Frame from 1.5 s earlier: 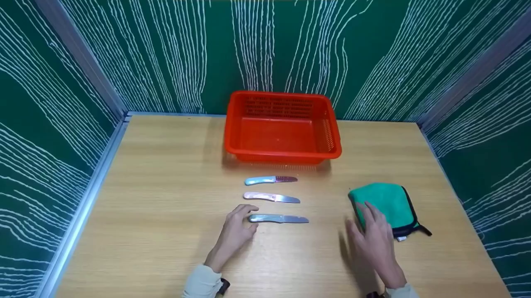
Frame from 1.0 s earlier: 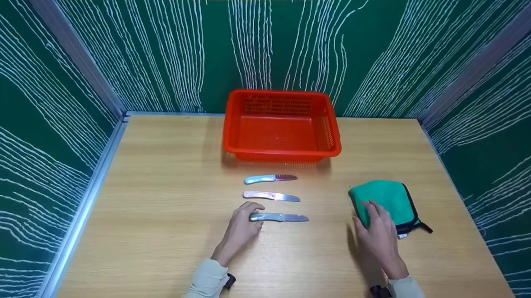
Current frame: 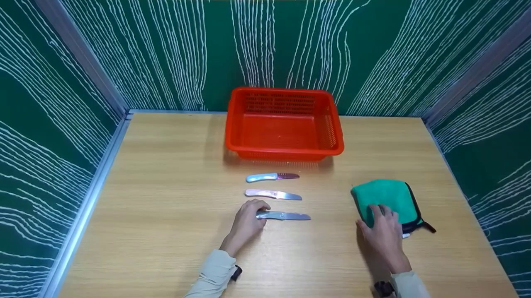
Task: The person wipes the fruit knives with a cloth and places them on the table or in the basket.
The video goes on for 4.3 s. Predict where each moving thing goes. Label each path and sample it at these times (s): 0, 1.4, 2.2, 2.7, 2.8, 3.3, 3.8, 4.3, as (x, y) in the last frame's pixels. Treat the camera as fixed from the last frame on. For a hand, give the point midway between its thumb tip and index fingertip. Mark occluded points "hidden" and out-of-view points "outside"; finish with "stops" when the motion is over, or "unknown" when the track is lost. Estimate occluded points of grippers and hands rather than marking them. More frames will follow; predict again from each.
gray-green handled fruit knife: (281, 215) (280, 214) (278, 212) (280, 208) (282, 208) (284, 207) stops
green cloth with black trim: (388, 204) (390, 203) (392, 205) (393, 205) (393, 205) (392, 206) (384, 208) (367, 211)
right hand: (375, 211) (393, 206) (393, 210) (395, 212) (394, 212) (394, 212) (403, 208) (398, 204)

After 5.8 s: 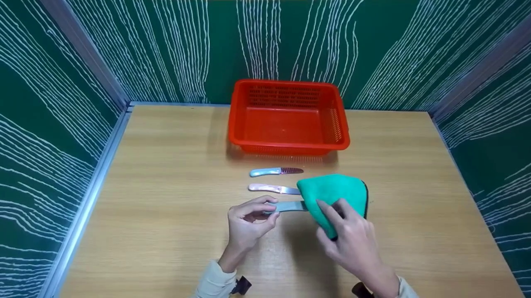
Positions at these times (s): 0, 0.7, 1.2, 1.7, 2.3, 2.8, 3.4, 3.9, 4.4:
green cloth with black trim: (334, 199) (329, 204) (345, 218) (356, 211) (336, 209) (334, 198) (331, 204) (342, 216) (348, 210)
right hand: (329, 211) (337, 212) (364, 207) (384, 201) (351, 202) (325, 211) (341, 207) (360, 204) (372, 201)

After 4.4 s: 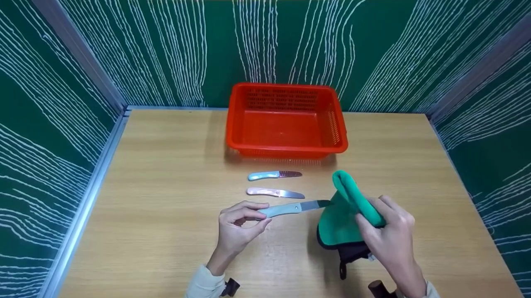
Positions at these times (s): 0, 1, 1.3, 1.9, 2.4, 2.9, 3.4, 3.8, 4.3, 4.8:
green cloth with black trim: (347, 214) (331, 204) (332, 204) (342, 221) (349, 219) (339, 220) (330, 202) (327, 204) (334, 216) (345, 222)
right hand: (371, 204) (324, 218) (333, 216) (360, 209) (370, 206) (360, 211) (328, 213) (333, 213) (348, 209) (359, 209)

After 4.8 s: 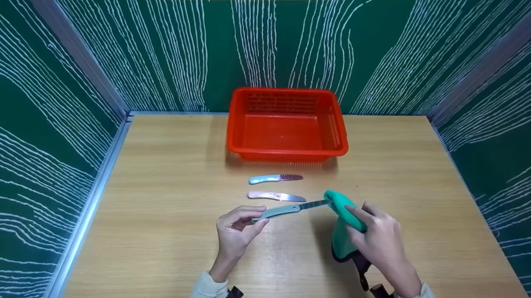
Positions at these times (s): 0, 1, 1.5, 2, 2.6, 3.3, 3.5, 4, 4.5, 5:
gray-green handled fruit knife: (293, 208) (288, 205) (294, 210) (288, 218) (293, 213) (289, 206) (293, 208) (295, 213) stops
green cloth with black trim: (345, 225) (349, 218) (335, 216) (327, 206) (328, 208) (342, 212) (341, 214) (334, 203) (332, 203) (329, 219)
left hand: (274, 216) (270, 206) (277, 209) (280, 212) (275, 210) (272, 206) (275, 207) (280, 208) (278, 211) (273, 210)
right hand: (359, 212) (370, 208) (354, 207) (320, 220) (337, 212) (365, 200) (363, 202) (326, 215) (328, 216) (345, 210)

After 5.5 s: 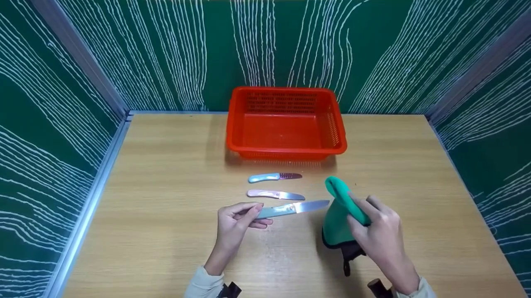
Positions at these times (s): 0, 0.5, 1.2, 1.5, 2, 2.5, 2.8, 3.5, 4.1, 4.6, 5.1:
gray-green handled fruit knife: (290, 209) (291, 209) (286, 212) (290, 210) (288, 210) (290, 208) (294, 209) (290, 212) (293, 211) (288, 206) (281, 196)
green cloth with black trim: (342, 215) (336, 214) (320, 203) (323, 204) (334, 219) (334, 215) (326, 217) (326, 202) (327, 213) (339, 221) (344, 223)
right hand: (361, 202) (355, 205) (314, 217) (327, 212) (350, 206) (353, 205) (343, 207) (318, 217) (337, 209) (353, 207) (359, 209)

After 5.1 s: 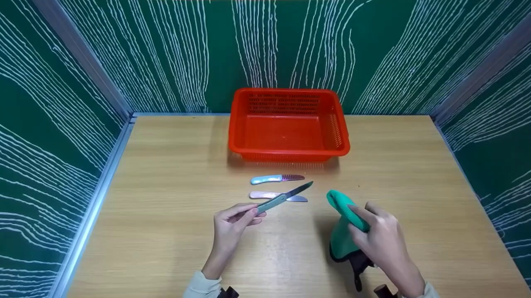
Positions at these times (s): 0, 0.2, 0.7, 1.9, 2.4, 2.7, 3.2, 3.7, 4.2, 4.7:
gray-green handled fruit knife: (282, 198) (278, 196) (266, 190) (230, 181) (213, 173) (212, 171) (210, 159) (224, 145) (236, 134) (248, 127)
green cloth with black trim: (346, 226) (346, 226) (351, 223) (366, 222) (376, 221) (377, 220) (378, 219) (380, 219) (379, 217) (375, 216)
left hand: (268, 208) (265, 207) (255, 204) (229, 193) (215, 184) (214, 182) (212, 174) (225, 159) (240, 144) (258, 133)
right hand: (361, 212) (363, 213) (368, 209) (385, 205) (398, 207) (399, 206) (400, 204) (403, 204) (402, 201) (396, 199)

